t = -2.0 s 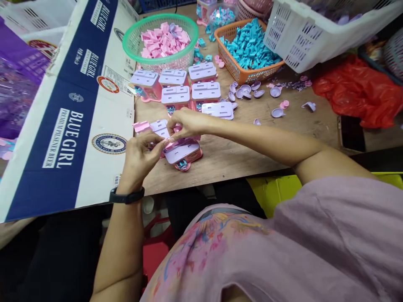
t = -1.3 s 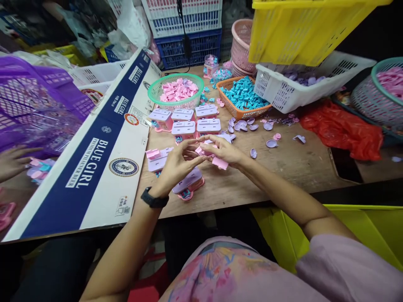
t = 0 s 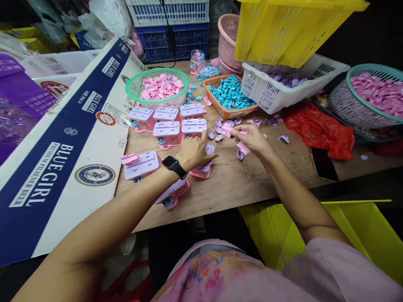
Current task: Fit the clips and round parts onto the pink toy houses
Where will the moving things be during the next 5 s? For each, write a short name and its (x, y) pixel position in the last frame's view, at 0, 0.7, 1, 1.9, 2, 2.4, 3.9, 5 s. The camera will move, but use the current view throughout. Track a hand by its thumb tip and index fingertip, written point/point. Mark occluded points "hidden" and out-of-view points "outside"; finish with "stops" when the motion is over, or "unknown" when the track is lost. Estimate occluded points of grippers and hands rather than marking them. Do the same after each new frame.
handful of pink clips: (236, 138) (215, 156) (216, 159) (212, 144) (209, 141) (188, 134) hidden (189, 112)
pink clip: (227, 129) (203, 148) (204, 152) (193, 159) stops
left hand: (217, 155)/(205, 138) (205, 162)/(199, 144) (202, 149)/(200, 152) (193, 159)/(182, 166) (190, 150)/(184, 155) (177, 127)/(171, 127) (157, 128)/(153, 123) (184, 118)/(185, 110)
right hand: (228, 131)/(229, 137) (206, 150)/(207, 151) (204, 153)/(205, 155) (198, 128)/(194, 136) (193, 125)/(189, 129) (170, 110)/(170, 120) (159, 122)/(161, 125) (182, 93)/(179, 106)

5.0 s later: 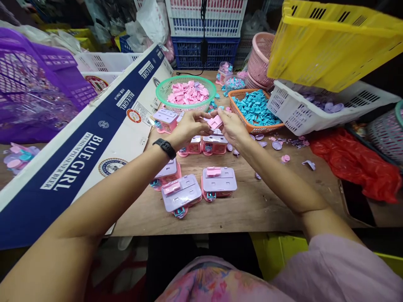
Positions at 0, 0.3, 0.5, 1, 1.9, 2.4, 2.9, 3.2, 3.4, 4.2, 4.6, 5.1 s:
handful of pink clips: (215, 122) (217, 127) (216, 127) (212, 129) (212, 128) (211, 130) hidden hidden hidden hidden hidden hidden
handful of blue clips: hidden hidden hidden hidden hidden hidden (258, 118) (236, 119) (225, 134) (200, 119) (193, 121) (194, 123)
left hand: (211, 128)/(212, 120) (216, 129)/(213, 125) (218, 128)/(215, 125) (212, 126)/(212, 127) (211, 125)/(211, 128) (209, 126)/(210, 128) (213, 122)/(215, 119) (228, 114)/(225, 112) (224, 124)/(219, 129) (183, 128)/(192, 124) (180, 139)/(194, 135) (182, 142)/(193, 141)
right hand: (213, 104)/(206, 115) (215, 110)/(212, 123) (214, 120)/(215, 126) (210, 125)/(212, 129) (243, 125)/(245, 113) (244, 121)/(243, 118) (253, 99)/(258, 103) (234, 112)/(235, 113) (224, 121)/(220, 124) (201, 122)/(201, 122) (194, 127)/(194, 124) (195, 127)/(194, 125)

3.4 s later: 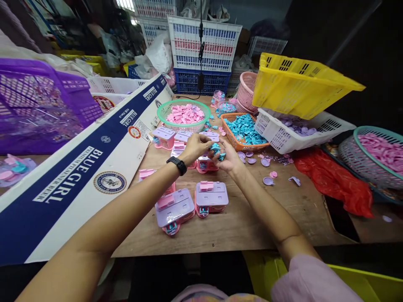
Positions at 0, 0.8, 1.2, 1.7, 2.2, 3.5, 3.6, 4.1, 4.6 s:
handful of blue clips: (218, 151) (196, 137) (190, 138) (191, 140) (211, 133) hidden hidden (220, 152) (192, 168)
left hand: (217, 143)/(213, 146) (180, 145)/(189, 141) (177, 155)/(190, 151) (178, 157)/(189, 156) (212, 139)/(208, 143) (205, 154)/(215, 154) (206, 154)/(214, 156) (215, 155)/(218, 149) (184, 168)/(188, 164)
right hand: (217, 139)/(213, 142) (197, 140)/(197, 139) (191, 143)/(191, 141) (191, 144)/(191, 142) (206, 146)/(203, 140) (220, 146)/(219, 148) (219, 147)/(218, 148) (223, 132)/(210, 142) (180, 143)/(175, 159)

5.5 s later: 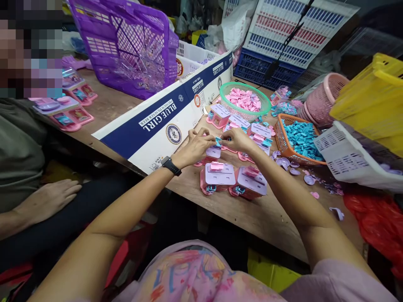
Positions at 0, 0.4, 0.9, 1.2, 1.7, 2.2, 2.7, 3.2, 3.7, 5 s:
handful of blue clips: (218, 142) (218, 144) (244, 148) (256, 155) (232, 163) (227, 162) (227, 164) (223, 161) stops
blue clip: hidden hidden hidden hidden hidden hidden hidden hidden (288, 159) (263, 174)
left hand: (207, 147)/(219, 147) (204, 151)/(220, 150) (236, 149)/(242, 139) (265, 161)/(268, 154) (234, 163)/(237, 164) (219, 174)/(233, 169) (220, 175)/(237, 169) (223, 171)/(232, 170) (263, 166)/(272, 165) (268, 190)/(272, 185)
right hand: (222, 141)/(223, 145) (222, 142)/(222, 146) (247, 121)/(230, 132) (267, 127)/(245, 134) (236, 165)/(235, 164) (230, 164)/(232, 165) (236, 157)/(236, 158) (288, 145)/(286, 143) (294, 163)/(293, 160) (283, 172)/(279, 165)

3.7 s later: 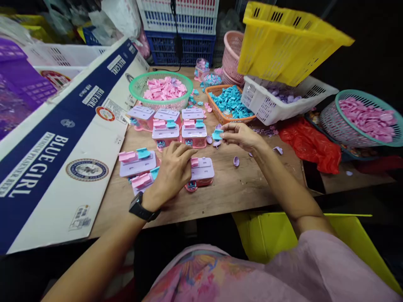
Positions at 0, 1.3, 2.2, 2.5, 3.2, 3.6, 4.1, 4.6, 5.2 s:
blue clip: (217, 133) (204, 160) stops
handful of lilac round parts: hidden (227, 134) (227, 136) (215, 130) (155, 136) (154, 135) (155, 138) (111, 144) (124, 172)
left hand: (190, 157)/(199, 151) (210, 175)/(212, 167) (217, 141)/(219, 141) (211, 132)/(212, 131) (140, 141)/(156, 136) (138, 141)/(158, 134) (140, 142)/(158, 138) (110, 147)/(100, 142) (107, 183)/(123, 171)
right hand: (218, 137)/(220, 133) (227, 144)/(221, 139) (225, 135)/(225, 139) (218, 127)/(215, 129) (163, 136)/(160, 137) (164, 136)/(161, 137) (163, 138)/(163, 141) (115, 155)/(116, 156) (128, 171)/(131, 174)

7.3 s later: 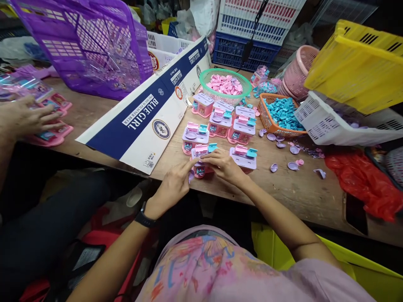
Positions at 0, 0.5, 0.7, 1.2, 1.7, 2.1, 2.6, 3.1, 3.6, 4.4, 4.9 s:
handful of lilac round parts: (191, 176) (193, 175) (193, 176) (221, 188) (238, 161) (235, 161) (240, 160) stops
left hand: (187, 174)/(202, 158) (187, 176)/(204, 160) (192, 174)/(203, 161) (232, 184)/(227, 182) (225, 172)/(243, 159) (221, 173)/(239, 161) (240, 157)/(249, 153) (232, 139)/(237, 145) (232, 129)/(244, 127) (228, 128)/(234, 134) (234, 130)/(237, 135)
right hand: (207, 165)/(198, 164) (209, 165)/(200, 163) (208, 167)/(200, 163) (228, 194)/(222, 189) (240, 164)/(234, 162) (236, 165)/(232, 164) (256, 160)/(251, 155) (246, 157)/(244, 155) (247, 129)/(243, 131) (237, 127)/(235, 131) (290, 141)/(289, 145)

